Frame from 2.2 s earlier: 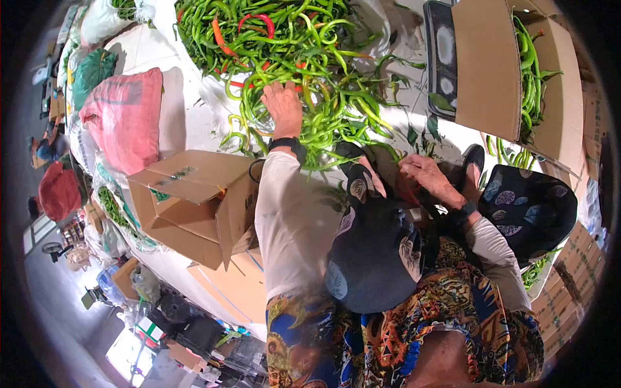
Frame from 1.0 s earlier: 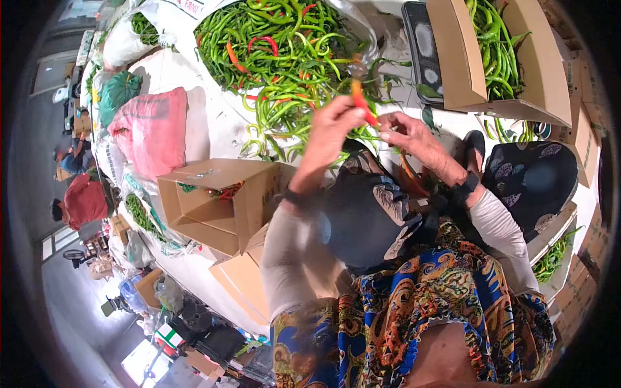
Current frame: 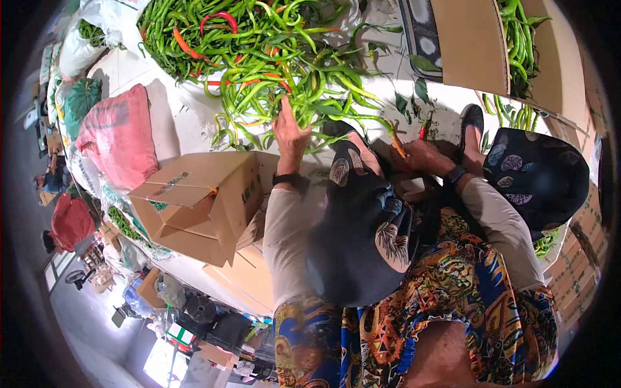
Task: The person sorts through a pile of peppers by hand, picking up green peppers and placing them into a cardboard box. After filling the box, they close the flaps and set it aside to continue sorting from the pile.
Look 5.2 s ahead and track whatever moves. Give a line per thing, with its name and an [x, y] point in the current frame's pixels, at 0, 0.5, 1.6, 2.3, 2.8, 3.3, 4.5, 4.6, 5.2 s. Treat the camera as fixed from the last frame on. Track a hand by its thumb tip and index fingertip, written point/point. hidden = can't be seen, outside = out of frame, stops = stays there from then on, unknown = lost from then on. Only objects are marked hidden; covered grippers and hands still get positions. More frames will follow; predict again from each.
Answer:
bunch of green peppers: [305, 111] [312, 95] [459, 156] [463, 155] [453, 162] [463, 163] [488, 180] [486, 175] [478, 173]
leafy pepper sprig: hidden hidden [188, 207] [381, 101] [445, 90] [513, 169] [561, 153] [552, 137] hidden
thin green pepper: hidden hidden hidden hidden hidden hidden [522, 144] [517, 138] [513, 131]
left hand: [309, 122]/[281, 96] [317, 109]/[290, 83] [463, 283]/[430, 57] [448, 181]/[460, 113] [466, 187]/[461, 122] [463, 166]/[452, 109] [487, 205]/[487, 151] [483, 198]/[483, 141] [481, 195]/[476, 135]
right hand: [405, 161]/[406, 155] [402, 158]/[402, 154] [495, 163]/[503, 120] [489, 154]/[502, 123] [544, 165]/[523, 115] [508, 140]/[504, 146] [588, 139]/[571, 124] [572, 104]/[555, 93] [511, 151]/[486, 136]

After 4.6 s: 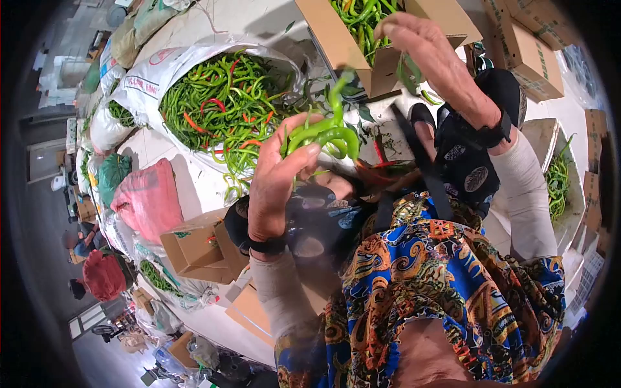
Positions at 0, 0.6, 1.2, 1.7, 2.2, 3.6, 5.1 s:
bunch of green peppers: [324, 135] [326, 138] [312, 143] [237, 126] [224, 151] [208, 142] [240, 121]
thin green pepper: [337, 97] [340, 96] [350, 10] hidden hidden hidden hidden
pair of green peppers: hidden hidden hidden [351, 109] [349, 115] [318, 103] outside
left hand: [315, 147]/[319, 116] [322, 149]/[324, 117] [294, 138]/[312, 116] [221, 136]/[236, 104] [202, 164]/[216, 133] [190, 159]/[207, 127] [223, 130]/[242, 104]
right hand: [396, 31]/[386, 40] [337, 108]/[326, 112] outside [354, 131]/[353, 131] [366, 122]/[363, 116] [322, 109]/[304, 107] outside

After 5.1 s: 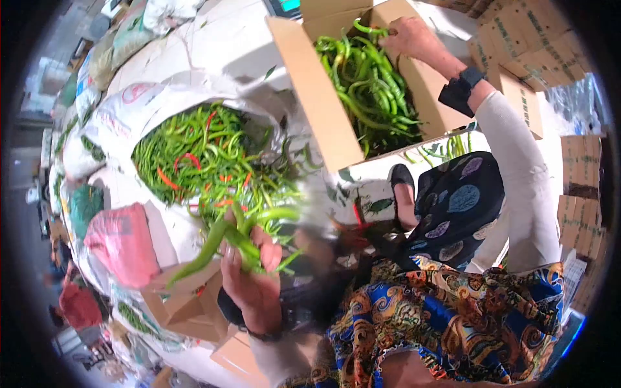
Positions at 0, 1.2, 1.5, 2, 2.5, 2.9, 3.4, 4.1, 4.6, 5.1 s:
bunch of green peppers: [236, 231] [298, 208] [329, 202] [413, 194] [445, 189] [454, 164] [439, 173] hidden hidden hidden
curled green pepper: hidden [284, 216] [311, 215] [317, 161] hidden hidden hidden hidden hidden hidden
hooked green pepper: hidden hidden hidden [382, 211] [414, 205] [359, 105] hidden hidden hidden hidden
left hand: [223, 245]/[234, 206] [288, 229]/[277, 195] [320, 229]/[307, 203] [302, 146]/[280, 115] [409, 217]/[407, 199] [360, 131]/[357, 129] [443, 195]/[436, 166] [241, 140]/[248, 141] [275, 203]/[277, 204] [275, 181]/[269, 184]
right hand: [384, 40]/[395, 31] [299, 222]/[291, 199] [326, 222]/[318, 197] [411, 213]/[382, 194] [454, 197]/[422, 183] [444, 195]/[424, 186] [425, 216]/[410, 197] [421, 211]/[412, 214] [376, 260]/[374, 254] [364, 240]/[362, 236]

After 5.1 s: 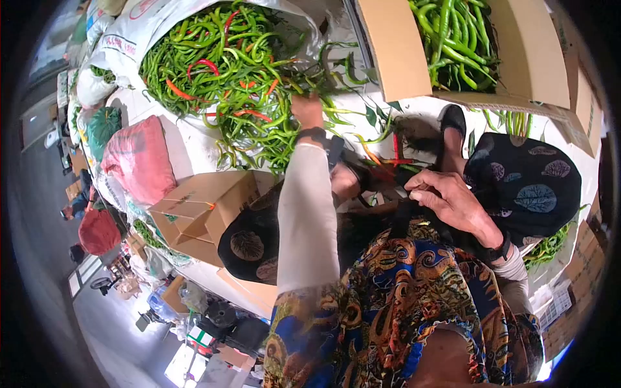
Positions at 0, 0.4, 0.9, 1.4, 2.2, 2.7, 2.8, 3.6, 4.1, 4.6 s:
orange-green pepper: hidden [295, 87] [365, 123] [366, 124] [378, 122] [371, 128] [372, 128] [357, 152] [386, 169] [447, 197]
handful of long green peppers: hidden hidden hidden hidden hidden [274, 132] [272, 131] [181, 155] [138, 230] [183, 205]
thick green pepper: hidden hidden hidden hidden hidden hidden hidden hidden [135, 237] [185, 214]
C-shaped green pepper: hidden hidden hidden hidden hidden hidden hidden [136, 164] [67, 250] [95, 222]
left hand: [313, 91]/[305, 94] [277, 124]/[274, 120] [355, 157]/[351, 151] [285, 103]/[278, 98] [308, 141]/[308, 138] [290, 137]/[283, 127] [289, 136]/[283, 126] [161, 159]/[179, 118] [90, 213]/[96, 167] [136, 180]/[155, 125]
right hand: [416, 194]/[414, 187] [405, 186]/[401, 179] [369, 133]/[362, 126] [367, 135]/[367, 140] [376, 141]/[376, 138] [370, 150]/[370, 148] [371, 149]/[372, 147] [352, 161]/[346, 152] [378, 154]/[320, 133] [432, 175]/[381, 136]

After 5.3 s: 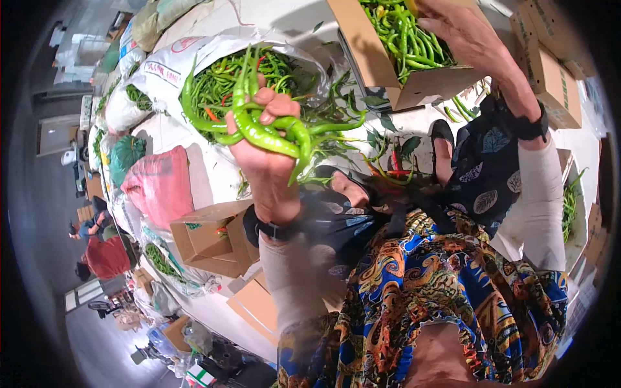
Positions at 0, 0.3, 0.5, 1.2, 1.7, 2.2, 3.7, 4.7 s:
orange-green pepper: [411, 8] [413, 50] stops
handful of long green peppers: [262, 126] [275, 119] [285, 113] [306, 115] [317, 109] [316, 119] [336, 119] [342, 114]
thick green pepper: [254, 131] [275, 123] [295, 115] [419, 9] [436, 35] [436, 35] [436, 35] hidden
C-shaped green pepper: [194, 114] [210, 114] [223, 111] [249, 104] [253, 105] [254, 111] [302, 103] [302, 98]
left hand: [234, 101]/[256, 78] [250, 99]/[274, 77] [272, 98]/[293, 82] [292, 90]/[309, 76] [284, 85]/[302, 70] [288, 91]/[303, 77] [335, 98]/[340, 82] [336, 94]/[335, 75]
right hand: [427, 25]/[421, 7] [365, 103]/[356, 90] [326, 153]/[334, 116] [416, 28]/[406, 19] [357, 148]/[353, 122] [359, 148]/[363, 141] [367, 71]/[366, 69] [362, 142]/[353, 124]

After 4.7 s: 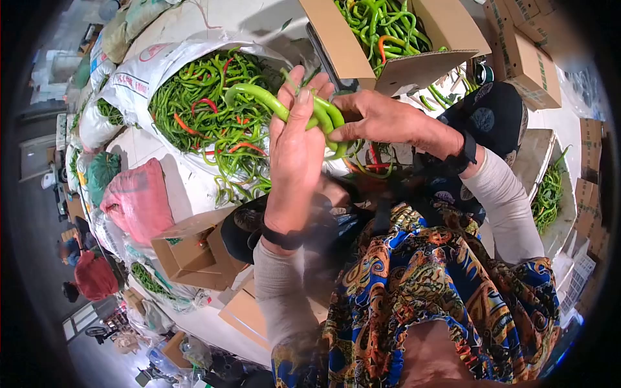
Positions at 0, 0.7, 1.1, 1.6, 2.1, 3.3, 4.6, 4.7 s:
handful of long green peppers: [310, 112] [375, 116] [408, 101] [443, 66] [441, 60] hidden hidden hidden
C-shaped green pepper: [267, 99] [280, 79] outside hidden hidden hidden hidden hidden
left hand: [302, 91]/[300, 71] [272, 88]/[292, 74] outside [422, 82]/[424, 97] [404, 57]/[396, 42] outside [273, 187]/[262, 201] [273, 191]/[264, 201]
right hand: [333, 140]/[323, 121] [387, 105]/[354, 93] [425, 96]/[386, 69] [466, 67]/[435, 38] [447, 65]/[433, 51] [427, 85]/[415, 87] [351, 158]/[346, 154] [352, 159]/[347, 155]

